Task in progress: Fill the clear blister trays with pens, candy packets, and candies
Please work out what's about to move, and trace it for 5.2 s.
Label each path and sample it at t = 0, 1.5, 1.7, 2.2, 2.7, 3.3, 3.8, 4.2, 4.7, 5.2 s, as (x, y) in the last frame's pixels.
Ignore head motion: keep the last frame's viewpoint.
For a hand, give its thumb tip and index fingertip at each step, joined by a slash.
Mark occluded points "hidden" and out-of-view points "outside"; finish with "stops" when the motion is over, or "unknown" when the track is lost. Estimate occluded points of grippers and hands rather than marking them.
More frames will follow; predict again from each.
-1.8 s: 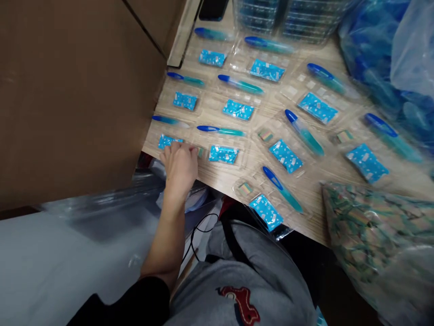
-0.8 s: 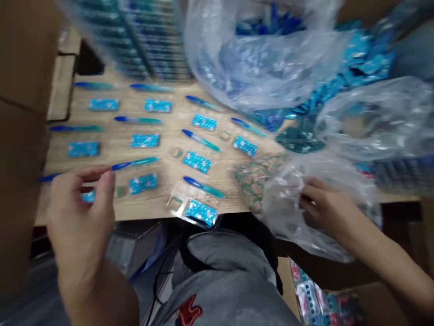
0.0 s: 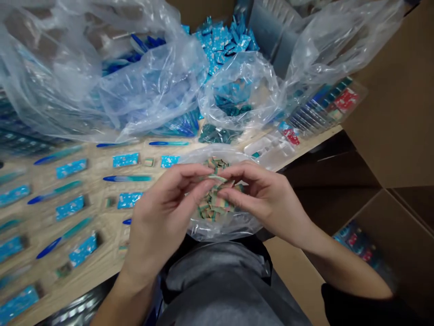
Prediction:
stack of striped candies: (217, 180) (204, 179) (208, 182) (203, 182) (205, 184) (207, 192) (208, 184) (208, 182) (204, 189) (202, 189)
left hand: (212, 182)/(214, 173) (199, 182)/(197, 172) (203, 186)/(204, 178) (197, 184)/(198, 176) (198, 184)/(202, 179) (201, 190)/(204, 184) (199, 189)/(203, 174) (196, 193)/(211, 182) (196, 197)/(205, 193) (193, 197)/(202, 190)
right hand: (217, 191)/(215, 182) (216, 175)/(216, 168) (214, 172)/(217, 171) (213, 184)/(206, 179) (220, 181)/(207, 187) (224, 175)/(216, 146) (217, 179)/(201, 178) (219, 175)/(199, 183) (204, 175)/(202, 187) (213, 184)/(189, 176)

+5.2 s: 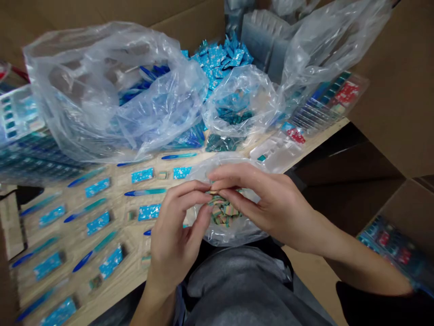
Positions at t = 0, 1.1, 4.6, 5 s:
stack of striped candies: (214, 196) (204, 204) hidden (132, 179)
stack of striped candies: hidden hidden (218, 197) (229, 188)
left hand: (206, 204)/(214, 197) (201, 206)/(199, 192) (123, 187)/(126, 181) (218, 190)/(224, 187)
right hand: (223, 190)/(202, 185) (219, 201)/(205, 205) (219, 198)/(218, 199) (222, 193)/(225, 188)

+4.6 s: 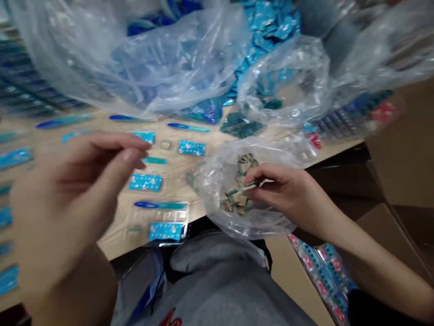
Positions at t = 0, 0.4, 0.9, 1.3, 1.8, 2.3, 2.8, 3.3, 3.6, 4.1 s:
stack of striped candies: (245, 187) (278, 183) (270, 192) (272, 191) (258, 191) (266, 183) (269, 178) (266, 183) (264, 190) (270, 183)
left hand: (138, 149)/(144, 142) (260, 183)/(272, 181) (246, 194)/(281, 185) (255, 196)/(270, 186) (255, 190)/(251, 188) (246, 186)/(258, 175) (244, 184)/(256, 175) (255, 182)/(261, 166) (255, 190)/(270, 181) (253, 185)/(268, 178)
right hand: (247, 189)/(245, 189) (277, 189)/(269, 182) (262, 198)/(258, 202) (269, 201)/(264, 200) (272, 184)/(271, 182) (277, 187)/(279, 188) (297, 178)/(284, 176) (276, 187)/(275, 184) (287, 177)/(292, 154) (275, 192)/(276, 171)

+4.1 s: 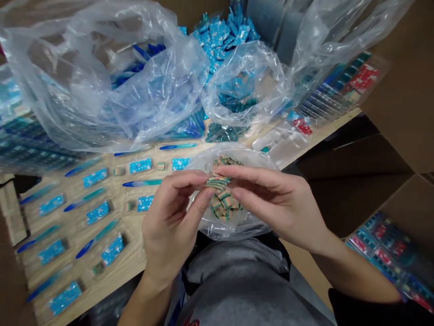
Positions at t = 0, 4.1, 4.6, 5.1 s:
stack of striped candies: (218, 183) (80, 225) stops
left hand: (211, 188)/(211, 179) (30, 239)/(31, 230) (187, 196)/(197, 187) (207, 185)/(210, 180)

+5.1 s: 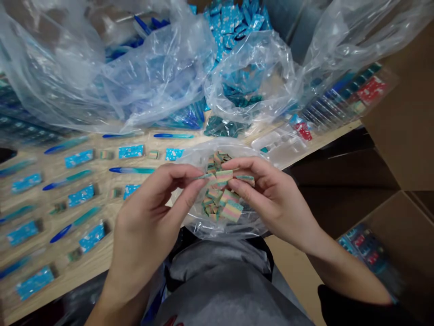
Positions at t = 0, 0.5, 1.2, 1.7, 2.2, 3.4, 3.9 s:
stack of striped candies: (224, 176) (216, 178) (228, 182) (178, 176) (193, 186) (175, 171) (204, 192)
left hand: (200, 180)/(204, 175) (206, 183)/(212, 178) (222, 187)/(239, 175) (176, 177)/(176, 167) (188, 189)/(191, 181) (176, 176)/(170, 164) (196, 194)/(204, 186)
right hand: (227, 180)/(220, 170) (220, 180)/(227, 171) (232, 193)/(219, 140) (223, 197)/(216, 200) (221, 173)/(222, 179) (222, 199)/(215, 204) (225, 181)/(214, 185)

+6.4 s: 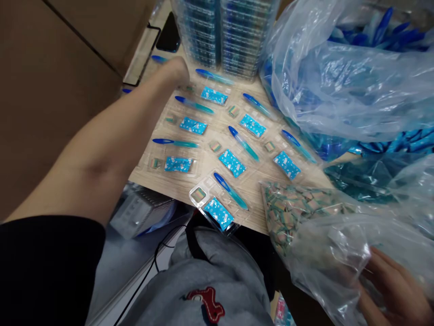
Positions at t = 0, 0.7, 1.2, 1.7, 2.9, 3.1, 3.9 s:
stack of striped candies: hidden hidden (353, 268) outside outside outside outside

